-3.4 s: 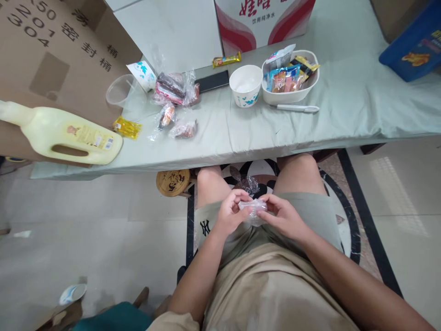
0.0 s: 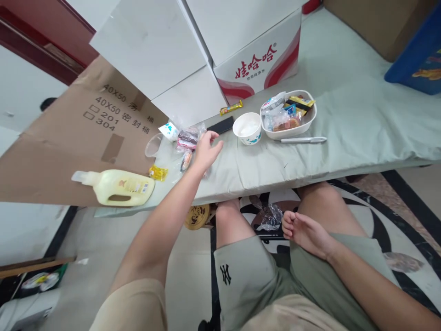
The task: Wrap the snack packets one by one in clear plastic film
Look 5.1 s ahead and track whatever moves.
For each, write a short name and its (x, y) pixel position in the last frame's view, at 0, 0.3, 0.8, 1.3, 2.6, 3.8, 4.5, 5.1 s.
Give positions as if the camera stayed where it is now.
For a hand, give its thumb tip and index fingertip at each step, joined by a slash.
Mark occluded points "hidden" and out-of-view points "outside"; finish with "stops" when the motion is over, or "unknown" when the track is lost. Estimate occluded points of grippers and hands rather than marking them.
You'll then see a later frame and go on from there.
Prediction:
clear plastic film: (275, 118) (275, 118) (250, 99) hidden (247, 128) stops
clear plastic film: hidden hidden hidden hidden (206, 171) (245, 169) (249, 174) (256, 176)
reddish-brown snack packet: hidden hidden hidden hidden (208, 170) (249, 167) (249, 170) (256, 176)
left hand: (221, 143)/(219, 138) (264, 133)/(261, 128) (254, 114)/(253, 110) (255, 116)/(252, 126) (209, 178)/(204, 170) (235, 162)/(250, 158) (242, 161)/(248, 163) (261, 181)/(262, 173)
right hand: (292, 213)/(292, 223) (289, 214)/(288, 223) (288, 212)/(287, 222) (291, 211)/(288, 221) (304, 240)/(305, 252) (256, 174)/(257, 178) (255, 182)/(252, 183) (263, 164)/(264, 163)

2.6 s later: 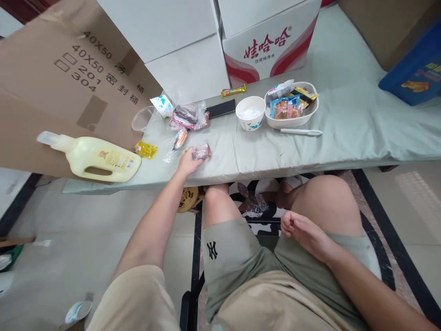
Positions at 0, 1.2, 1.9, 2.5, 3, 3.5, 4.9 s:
clear plastic film: (200, 153) (245, 156) (246, 163) (253, 166) (251, 164) (248, 148) (233, 144)
reddish-brown snack packet: (202, 153) (249, 155) (247, 159) (253, 166) (251, 161) (248, 148) (233, 144)
white utility knife: (301, 131) (301, 131) (301, 131) (301, 131) (301, 131) (301, 131) (272, 146)
left hand: (203, 160)/(199, 152) (236, 142)/(249, 142) (242, 143)/(246, 148) (259, 164)/(259, 159) (253, 158)/(245, 141) (251, 150)/(240, 135) (234, 143)/(225, 137)
right hand: (293, 218)/(291, 229) (254, 157)/(255, 162) (252, 166)/(249, 166) (262, 149)/(262, 148) (255, 155)/(255, 146) (273, 139)/(273, 133) (269, 149)/(266, 142)

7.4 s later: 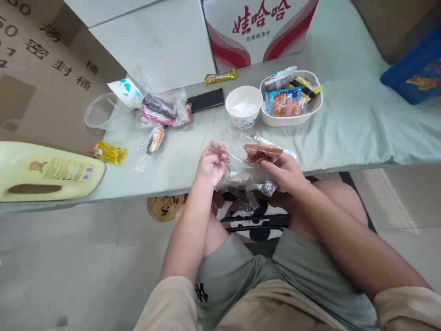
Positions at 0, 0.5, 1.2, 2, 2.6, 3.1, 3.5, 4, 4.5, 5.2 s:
clear plastic film: (245, 170) (238, 164) (236, 164) (230, 164) (235, 156) (227, 179) (225, 170) (230, 169) (236, 156) (227, 161)
reddish-brown snack packet: (263, 154) (295, 94) (275, 93) (267, 90) stops
left hand: (220, 163)/(215, 149) (213, 153)/(205, 144) (211, 153)/(203, 143) (208, 148)/(198, 143) (207, 149)/(198, 138) (210, 151)/(205, 155) (208, 169)/(200, 157) (197, 148)/(199, 150) (220, 187)/(223, 177) (183, 153)/(184, 164)
right hand: (259, 161)/(251, 150) (293, 93)/(308, 79) (264, 83)/(274, 92) (247, 187)/(238, 174) (267, 159)/(268, 163) (256, 178)/(253, 178) (256, 169)/(254, 168) (270, 153)/(271, 153) (277, 142)/(278, 145) (269, 151)/(270, 155)

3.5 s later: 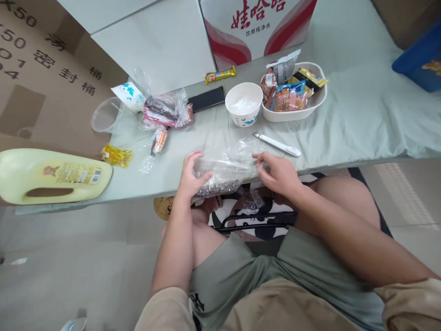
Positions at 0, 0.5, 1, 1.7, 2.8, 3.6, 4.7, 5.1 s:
clear plastic film: (227, 169) (232, 169) (238, 155) (229, 161) (232, 161) (232, 180) (236, 146) (237, 165)
left hand: (211, 169)/(202, 157) (199, 148)/(201, 150) (223, 186)/(226, 176) (184, 154)/(187, 165) (198, 153)/(187, 147) (206, 164)/(198, 151) (224, 158)/(212, 142) (226, 168)/(229, 161)
right hand: (259, 167)/(256, 166) (272, 150)/(274, 151) (279, 140)/(281, 143) (271, 149)/(272, 153) (271, 155)/(268, 146) (260, 166)/(275, 181) (250, 160)/(263, 133) (252, 165)/(244, 162)

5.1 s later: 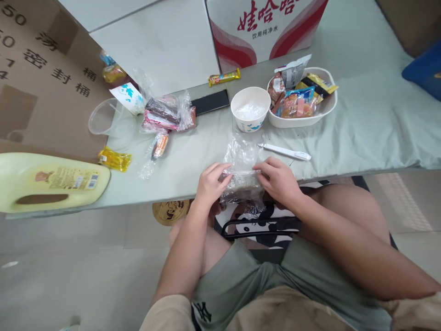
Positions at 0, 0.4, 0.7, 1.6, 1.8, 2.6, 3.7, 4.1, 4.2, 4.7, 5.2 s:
clear plastic film: (243, 172) (254, 186) (241, 181) (249, 178) (246, 177) (255, 163) (221, 138) (254, 105) (253, 105) (251, 107) (248, 109)
left hand: (232, 175)/(234, 168) (243, 187)/(241, 182) (231, 165)/(227, 167) (230, 169)/(229, 170) (235, 175)/(231, 172) (248, 172)/(241, 157) (227, 138)/(217, 136) (248, 110)/(248, 104) (247, 118)/(248, 116) (249, 123)/(250, 122) (177, 120)/(175, 120)
right hand: (259, 172)/(251, 169) (266, 173)/(262, 173) (255, 175)/(256, 174) (273, 164)/(263, 169) (258, 176)/(259, 170) (262, 173)/(265, 172) (260, 167)/(258, 166) (258, 167)/(253, 168) (258, 168)/(253, 169) (253, 171)/(246, 171) (256, 174)/(252, 176)

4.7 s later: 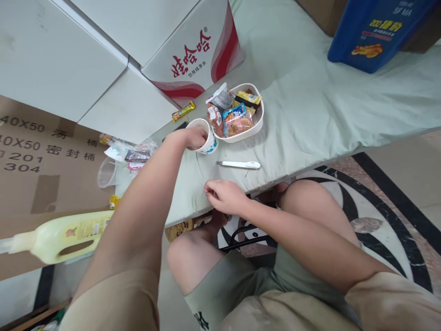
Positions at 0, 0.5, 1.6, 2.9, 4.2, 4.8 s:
white utility knife: (240, 165) (240, 165) (240, 165) (240, 165) (205, 182) (224, 167)
light blue snack packet in clear film: hidden (149, 156) (199, 182) (212, 192) (194, 182) (197, 182)
left hand: (205, 150)/(207, 148) (146, 168)/(146, 167) (190, 175)/(177, 170) (207, 192)/(212, 187) (192, 185)/(188, 182) (184, 182)/(187, 172)
right hand: (210, 195)/(205, 196) (216, 196)/(215, 198) (222, 198)/(206, 183) (214, 186)/(215, 168) (210, 187)/(208, 186) (228, 173)/(223, 162)

